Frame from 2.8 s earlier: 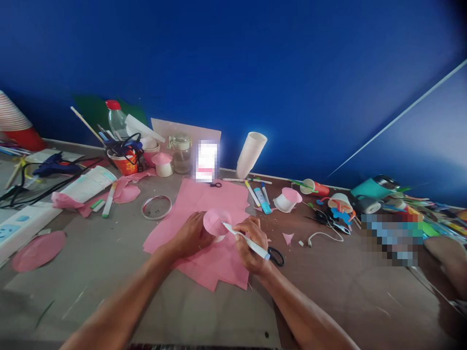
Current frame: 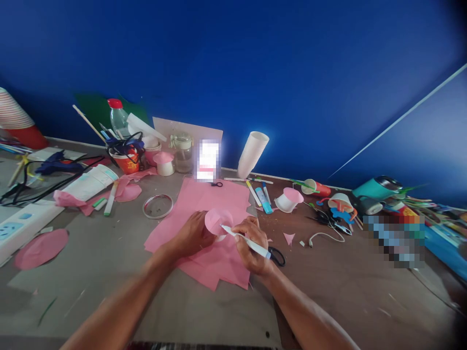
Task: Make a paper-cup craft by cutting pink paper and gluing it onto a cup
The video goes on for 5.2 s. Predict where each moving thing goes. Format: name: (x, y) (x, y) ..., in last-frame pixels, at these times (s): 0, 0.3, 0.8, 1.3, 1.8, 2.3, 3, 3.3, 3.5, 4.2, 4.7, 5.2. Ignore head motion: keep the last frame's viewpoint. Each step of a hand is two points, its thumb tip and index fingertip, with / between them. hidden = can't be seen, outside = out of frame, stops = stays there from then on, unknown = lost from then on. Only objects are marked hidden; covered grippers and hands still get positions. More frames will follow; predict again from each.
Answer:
white marker with light blue end: (250, 243) (251, 243) (255, 239) (251, 242) (252, 242) (252, 241) (254, 228) (248, 226) (244, 227) (250, 230) (255, 238) (259, 226)
right hand: (238, 236)/(232, 235) (240, 236)/(234, 237) (244, 231)/(238, 233) (240, 235)/(235, 236) (242, 233)/(236, 235) (242, 233)/(236, 234) (246, 220)/(241, 208) (238, 222)/(237, 207) (234, 226)/(233, 209) (240, 226)/(238, 212) (246, 230)/(242, 224) (254, 224)/(251, 209)

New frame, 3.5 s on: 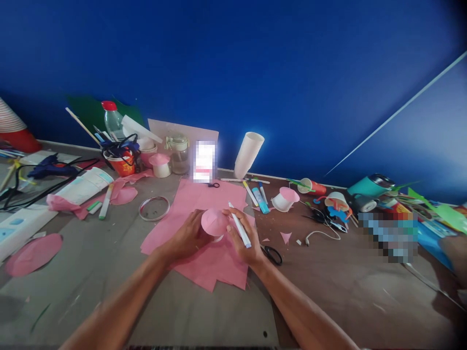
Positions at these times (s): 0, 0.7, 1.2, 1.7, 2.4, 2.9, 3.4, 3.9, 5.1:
paper cup with pink cone top: (215, 224) (215, 227) (215, 227) (214, 226) (213, 224) (213, 222) (213, 220) (214, 220) (230, 214)
white marker with light blue end: (240, 227) (246, 230) (251, 238) (255, 226) (254, 228) (251, 228) (250, 228) (243, 237) (245, 223)
right hand: (230, 226)/(229, 210) (236, 226)/(234, 212) (242, 230)/(238, 224) (250, 224)/(247, 209) (248, 224)/(243, 211) (244, 224)/(239, 212) (243, 224)/(239, 211) (234, 237)/(233, 220) (230, 225)/(244, 205)

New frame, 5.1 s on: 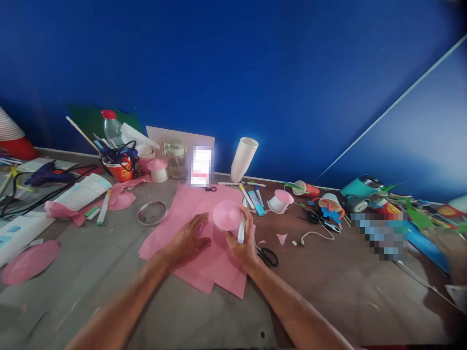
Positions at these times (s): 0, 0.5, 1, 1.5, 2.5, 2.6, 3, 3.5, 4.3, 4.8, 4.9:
paper cup with pink cone top: (227, 217) (225, 216) (226, 217) (221, 220) (200, 208) (199, 208) (196, 205) (195, 205) (157, 179) (149, 182) (149, 182)
white marker with light blue end: (242, 226) (240, 225) (240, 225) (237, 229) (237, 227) (236, 227) (234, 229) (221, 237) stops
left hand: (208, 238)/(210, 214) (202, 228)/(210, 217) (194, 222)/(204, 218) (211, 232)/(211, 223) (201, 221)/(192, 219) (200, 220)/(191, 219) (197, 217)/(187, 213) (195, 215)/(187, 208) (158, 190)/(149, 183) (143, 198)/(141, 192) (150, 203)/(153, 201)
right hand: (227, 228)/(240, 208) (225, 227)/(238, 207) (226, 228)/(239, 208) (221, 232)/(234, 211) (226, 228)/(229, 212) (225, 228)/(228, 213) (224, 229)/(225, 215) (216, 238)/(211, 224) stops

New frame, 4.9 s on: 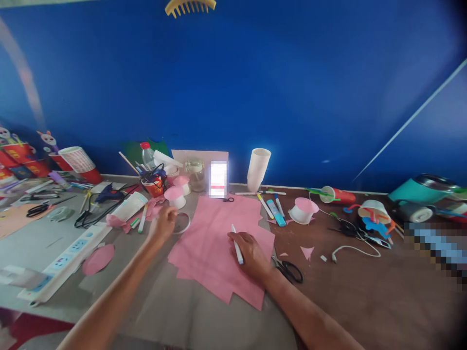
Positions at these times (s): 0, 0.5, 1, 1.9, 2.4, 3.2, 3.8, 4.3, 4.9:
white marker with light blue end: (237, 247) (238, 247) (238, 247) (244, 255) (235, 262) (237, 263) (234, 264) (237, 265) (239, 272)
light blue marker cap: hidden hidden hidden (209, 221) (213, 231) (214, 230) (218, 237) (223, 243) (226, 250)
left hand: (176, 214)/(179, 212) (204, 232)/(212, 232) (199, 228)/(207, 223) (212, 221)/(211, 219) (215, 223)/(213, 227) (214, 225)/(213, 230) (218, 230)/(219, 236) (223, 234)/(224, 243) (225, 237)/(225, 248)
right hand: (234, 248)/(227, 237) (235, 249)/(227, 238) (234, 249)/(226, 236) (233, 255)/(227, 238) (225, 268)/(218, 250) (229, 265)/(221, 250) (227, 263)/(218, 253) (227, 261)/(219, 256) (226, 258)/(225, 264)

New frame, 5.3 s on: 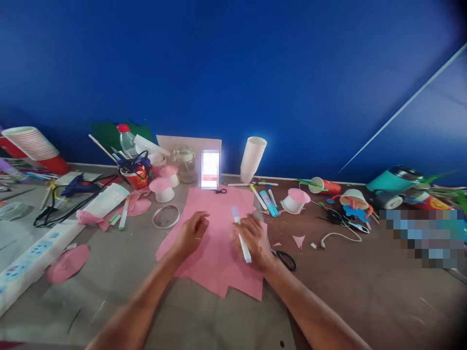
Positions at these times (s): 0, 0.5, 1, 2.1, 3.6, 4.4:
white marker with light blue end: (242, 238) (247, 217) (225, 215) stops
light blue marker cap: (236, 212) (255, 203) (231, 207) stops
white marker with yellow end: (259, 198) (259, 198) (259, 198) (255, 194) (242, 232) (245, 234)
yellow marker cap: (252, 188) (252, 188) (252, 188) (251, 188) (217, 233) (218, 235)
left hand: (207, 220)/(210, 216) (204, 222)/(209, 220) (207, 227)/(213, 224) (208, 227)/(212, 229) (216, 234)/(217, 241) (221, 234)/(219, 239)
right hand: (234, 235)/(227, 227) (248, 223)/(244, 207) (243, 224)/(239, 214) (258, 205)/(255, 199) (225, 230)/(223, 236) (233, 231)/(238, 243)

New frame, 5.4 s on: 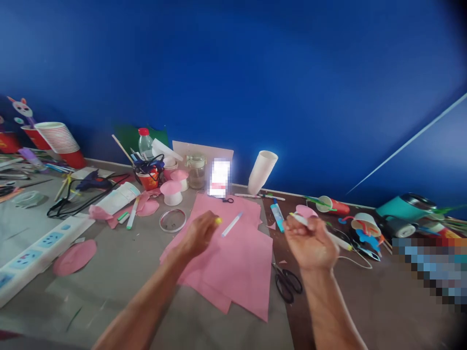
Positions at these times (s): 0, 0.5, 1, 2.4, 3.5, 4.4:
paper cup with pink cone top: (171, 192) (171, 192) hidden (218, 228) stops
white marker with yellow end: (321, 231) (236, 262) (239, 260) (245, 264) (246, 263) (238, 265)
left hand: (209, 220)/(213, 225) (178, 205)/(179, 205) unknown
right hand: (322, 220)/(314, 231) (225, 255)/(221, 246) (229, 251)/(223, 243) (238, 260)/(234, 242) (236, 256)/(232, 238) (230, 259)/(225, 252)

